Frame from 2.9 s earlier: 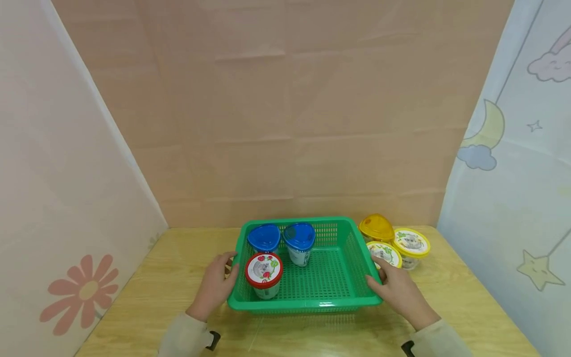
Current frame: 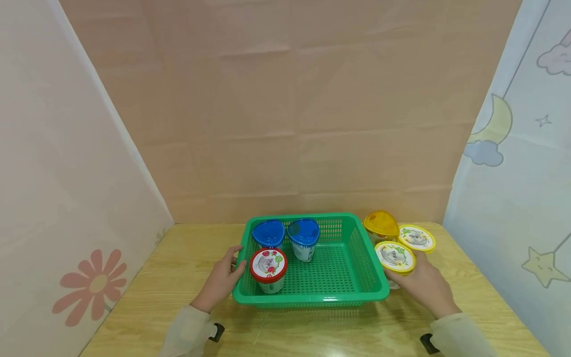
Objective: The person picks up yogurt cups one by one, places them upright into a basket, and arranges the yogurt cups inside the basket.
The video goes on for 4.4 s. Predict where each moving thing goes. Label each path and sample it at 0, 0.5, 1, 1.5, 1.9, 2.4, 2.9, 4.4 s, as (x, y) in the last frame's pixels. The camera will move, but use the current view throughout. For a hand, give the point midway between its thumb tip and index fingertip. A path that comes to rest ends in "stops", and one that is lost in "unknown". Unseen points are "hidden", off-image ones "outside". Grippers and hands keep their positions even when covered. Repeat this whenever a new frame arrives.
yogurt cup with yellow-rimmed koala lid: (394, 262) (403, 258) (401, 241) (370, 232) (346, 241) (324, 262) (316, 268) (306, 271)
right hand: (405, 262) (419, 260) (414, 244) (383, 235) (357, 242) (332, 262) (325, 270) (319, 270)

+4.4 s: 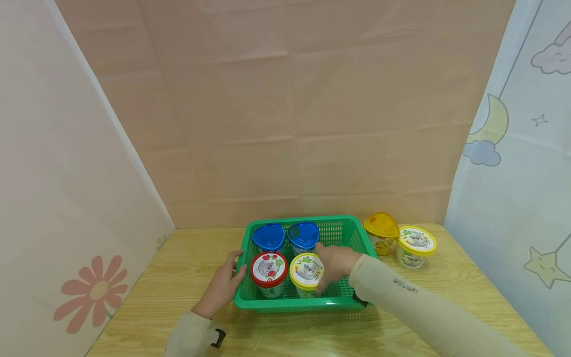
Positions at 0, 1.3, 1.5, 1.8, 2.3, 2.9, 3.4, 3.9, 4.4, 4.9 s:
yogurt cup with yellow-rimmed koala lid: (415, 246) (415, 246) (415, 246) (415, 246) (413, 246) (412, 245) (413, 246) (418, 246) (422, 243) (417, 230)
right hand: (320, 273) (399, 234) (410, 236) (417, 238) (423, 242) (425, 246) (425, 246) (431, 246) (436, 243) (432, 234)

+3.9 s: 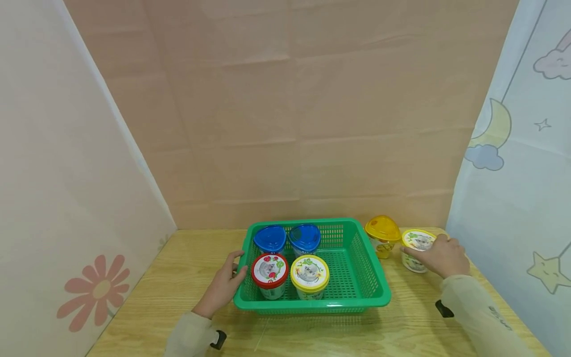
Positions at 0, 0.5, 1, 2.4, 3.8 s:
yogurt cup with yellow-rimmed koala lid: (418, 249) (423, 246) (420, 235) (367, 214) (339, 244)
right hand: (432, 250) (437, 247) (433, 238) (376, 212) (346, 242)

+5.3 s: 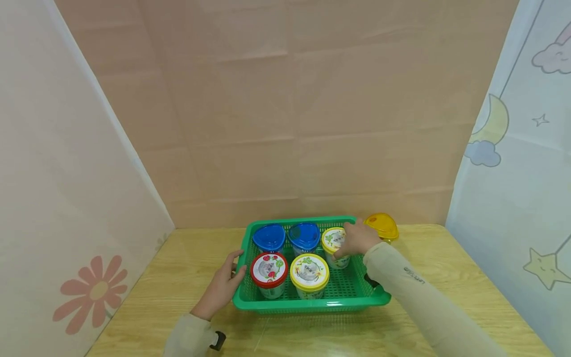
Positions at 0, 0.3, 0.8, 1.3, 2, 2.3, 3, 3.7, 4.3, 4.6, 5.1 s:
right hand: (344, 245) (346, 235) (370, 221) (387, 223) (389, 228) (387, 228) (390, 228) (401, 226) (405, 219) (405, 217) (383, 226)

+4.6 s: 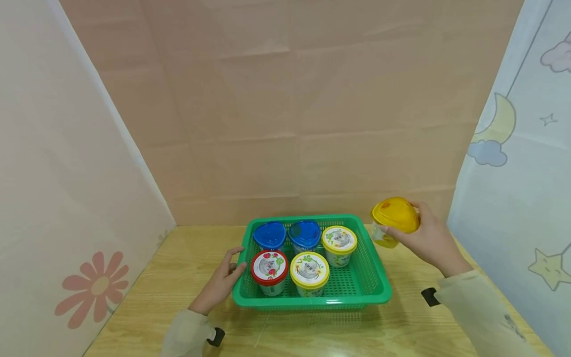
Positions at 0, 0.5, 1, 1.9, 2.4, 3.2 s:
yogurt cup with orange-yellow triangular lid: (393, 221) (375, 229) (356, 244) (346, 263) (345, 266) (347, 271)
right hand: (406, 216) (384, 224) (365, 241) (350, 260) (352, 264) (357, 272)

